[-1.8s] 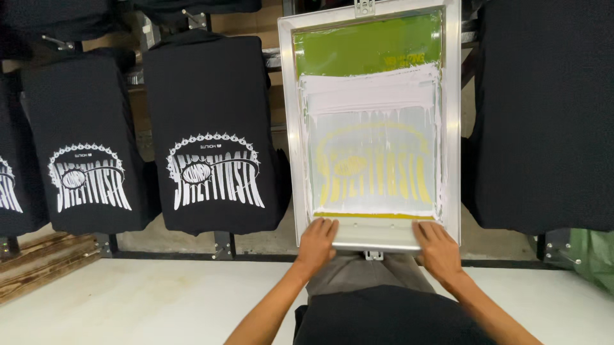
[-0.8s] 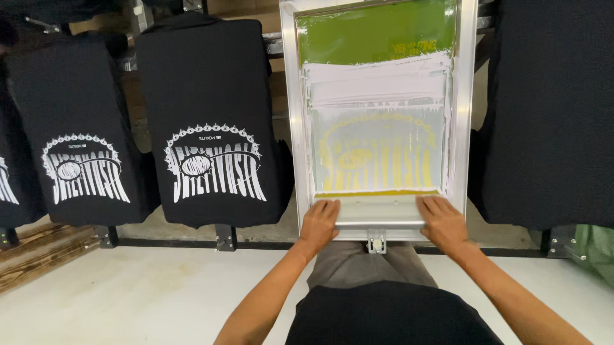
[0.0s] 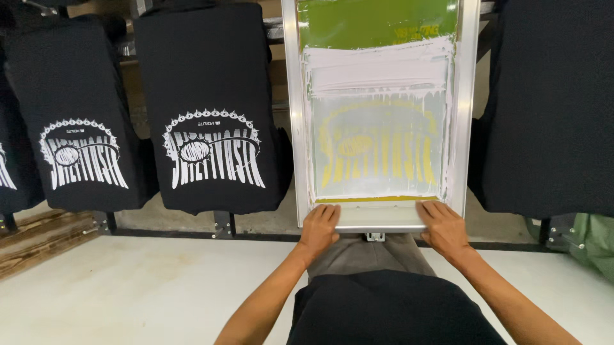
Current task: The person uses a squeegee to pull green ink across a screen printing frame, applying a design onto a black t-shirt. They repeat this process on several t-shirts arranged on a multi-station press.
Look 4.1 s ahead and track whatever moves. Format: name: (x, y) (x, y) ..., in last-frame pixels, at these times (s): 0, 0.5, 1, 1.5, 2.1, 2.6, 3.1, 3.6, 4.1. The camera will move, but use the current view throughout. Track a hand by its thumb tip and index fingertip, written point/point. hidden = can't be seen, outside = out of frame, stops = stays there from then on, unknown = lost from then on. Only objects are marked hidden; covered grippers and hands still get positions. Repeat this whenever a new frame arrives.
aluminum squeegee with yellow blade: (377, 215) (383, 110) (377, 211) (382, 104) (378, 208) (380, 113) (380, 164) (379, 226) (381, 227)
left hand: (336, 235)/(339, 215) (332, 131)/(336, 116) (335, 233)/(341, 211) (329, 122)/(333, 111) (334, 227)/(340, 204) (327, 130)/(334, 115) (327, 181)/(331, 171) (335, 250)/(339, 230) (295, 189)/(304, 197)
right hand: (425, 237)/(420, 214) (436, 126)/(429, 109) (428, 230)/(421, 211) (437, 115)/(429, 101) (427, 229)/(421, 205) (431, 126)/(425, 109) (438, 179)/(427, 164) (431, 248)/(427, 234) (477, 184)/(465, 194)

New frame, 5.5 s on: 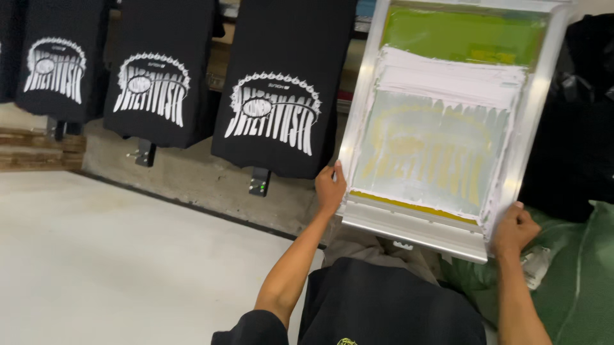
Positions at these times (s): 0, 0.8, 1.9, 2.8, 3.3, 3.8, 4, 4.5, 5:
aluminum squeegee with yellow blade: (414, 228) (409, 211) (412, 201) (447, 75) (428, 161) (444, 103) (445, 86) (418, 195) (421, 188)
aluminum screen printing frame: (443, 120) (429, 108) (431, 104) (431, 113) (431, 106) (429, 112) (429, 110) (431, 109) (436, 105)
left hand: (339, 169)/(337, 185) (338, 160)/(340, 177) (399, 236)/(388, 226) (410, 228)/(412, 235) (409, 225)/(411, 231) (408, 229)/(409, 233) (407, 228)/(408, 233) (405, 224)/(407, 231) (385, 220)/(379, 210)
right hand: (520, 209)/(515, 232) (507, 192)/(499, 204) (438, 227)/(423, 203) (461, 89)/(446, 75) (443, 179)/(427, 163) (454, 115)/(445, 106) (454, 101)/(446, 88) (426, 212)/(419, 196) (435, 209)/(428, 189)

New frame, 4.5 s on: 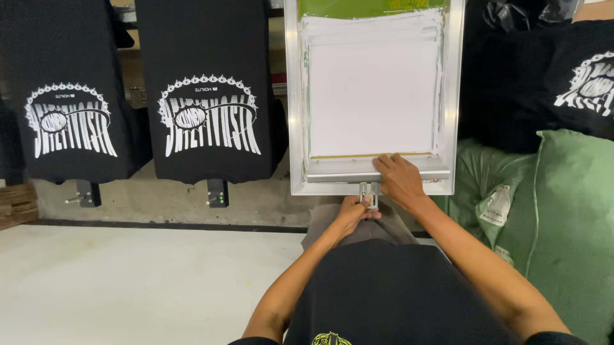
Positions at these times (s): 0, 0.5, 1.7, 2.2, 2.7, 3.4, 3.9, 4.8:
aluminum squeegee with yellow blade: (377, 170) (377, 164) (371, 185) (372, 78) (369, 157) (370, 183) (371, 181) (368, 173)
left hand: (371, 201)/(375, 206) (348, 204)/(340, 196) (330, 208)/(334, 184) (322, 97)/(327, 79) (324, 175)/(331, 155) (327, 199)/(332, 175) (329, 186)/(333, 171) (326, 188)/(330, 165)
right hand: (388, 185)/(378, 171) (394, 182)/(383, 164) (416, 206)/(412, 181) (423, 94)/(417, 78) (421, 175)/(412, 154) (415, 204)/(410, 176) (416, 202)/(410, 175) (413, 197)/(407, 165)

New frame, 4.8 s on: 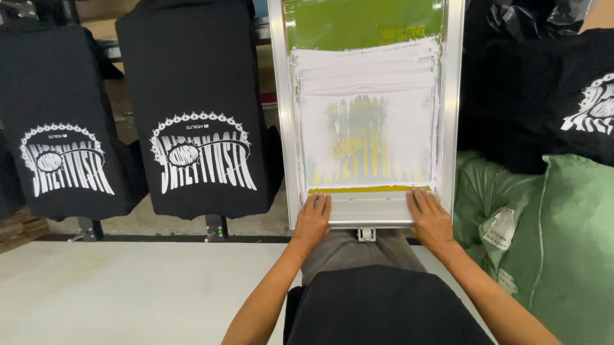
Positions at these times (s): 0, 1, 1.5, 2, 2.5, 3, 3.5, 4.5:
aluminum squeegee with yellow blade: (369, 208) (368, 217) (365, 140) (367, 165) (367, 173) (363, 109) (367, 211) (368, 180)
left hand: (327, 223)/(330, 203) (324, 237)/(328, 214) (316, 153)/(323, 138) (316, 182)/(322, 170) (323, 193)/(328, 170) (311, 130)/(316, 112) (323, 230)/(329, 209) (316, 197)/(321, 185)
right hand: (416, 229)/(409, 200) (416, 237)/(407, 211) (417, 156)/(409, 132) (420, 180)/(411, 162) (416, 190)/(408, 163) (419, 120)/(408, 103) (414, 230)/(407, 205) (425, 199)/(413, 178)

